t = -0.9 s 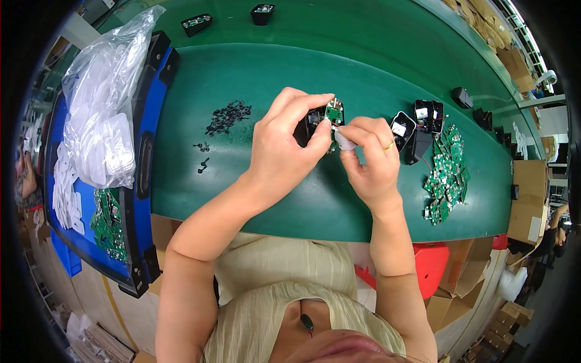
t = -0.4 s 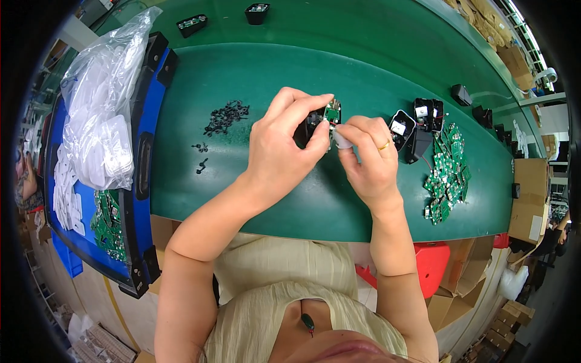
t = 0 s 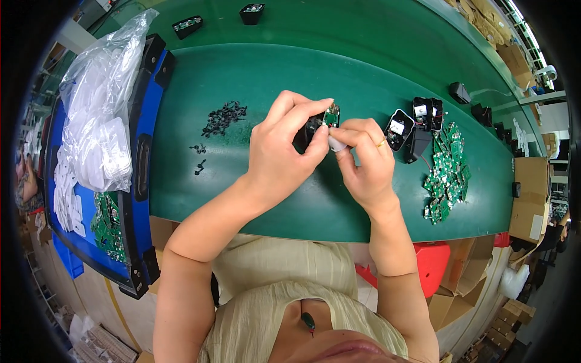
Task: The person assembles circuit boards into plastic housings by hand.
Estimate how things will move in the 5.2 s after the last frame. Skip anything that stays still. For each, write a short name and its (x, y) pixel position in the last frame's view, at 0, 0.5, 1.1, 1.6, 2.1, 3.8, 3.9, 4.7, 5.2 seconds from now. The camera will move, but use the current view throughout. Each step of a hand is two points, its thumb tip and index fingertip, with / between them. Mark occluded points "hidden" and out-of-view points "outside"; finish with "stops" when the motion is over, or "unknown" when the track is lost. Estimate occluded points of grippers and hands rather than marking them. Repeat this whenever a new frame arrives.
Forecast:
black plastic housing: (312, 128) (307, 125) (309, 125) (312, 128) (313, 130) (302, 115) (303, 115) (319, 112) (322, 121)
left hand: (321, 127)/(327, 103) (318, 121)/(324, 99) (321, 124)/(328, 102) (320, 128)/(326, 101) (323, 130)/(329, 102) (313, 111)/(319, 101) (313, 111)/(319, 101) (329, 120)/(328, 116) (334, 119)/(337, 107)
right hand: (335, 141)/(338, 131) (339, 134)/(343, 129) (345, 134)/(346, 126) (340, 140)/(342, 129) (339, 140)/(342, 129) (342, 130)/(339, 119) (341, 131)/(340, 119) (343, 129)/(338, 123) (346, 131)/(347, 119)

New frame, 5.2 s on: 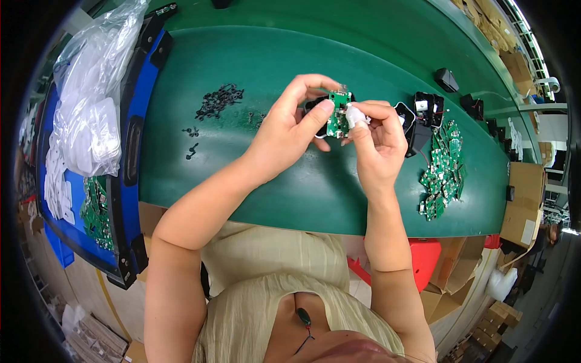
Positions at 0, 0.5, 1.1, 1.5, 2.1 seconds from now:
green circuit board: (338, 114) (332, 103) stops
left hand: (338, 107)/(341, 95) (325, 109)/(330, 81) (323, 116)/(344, 84) (320, 118)/(348, 92) (323, 114)/(340, 80)

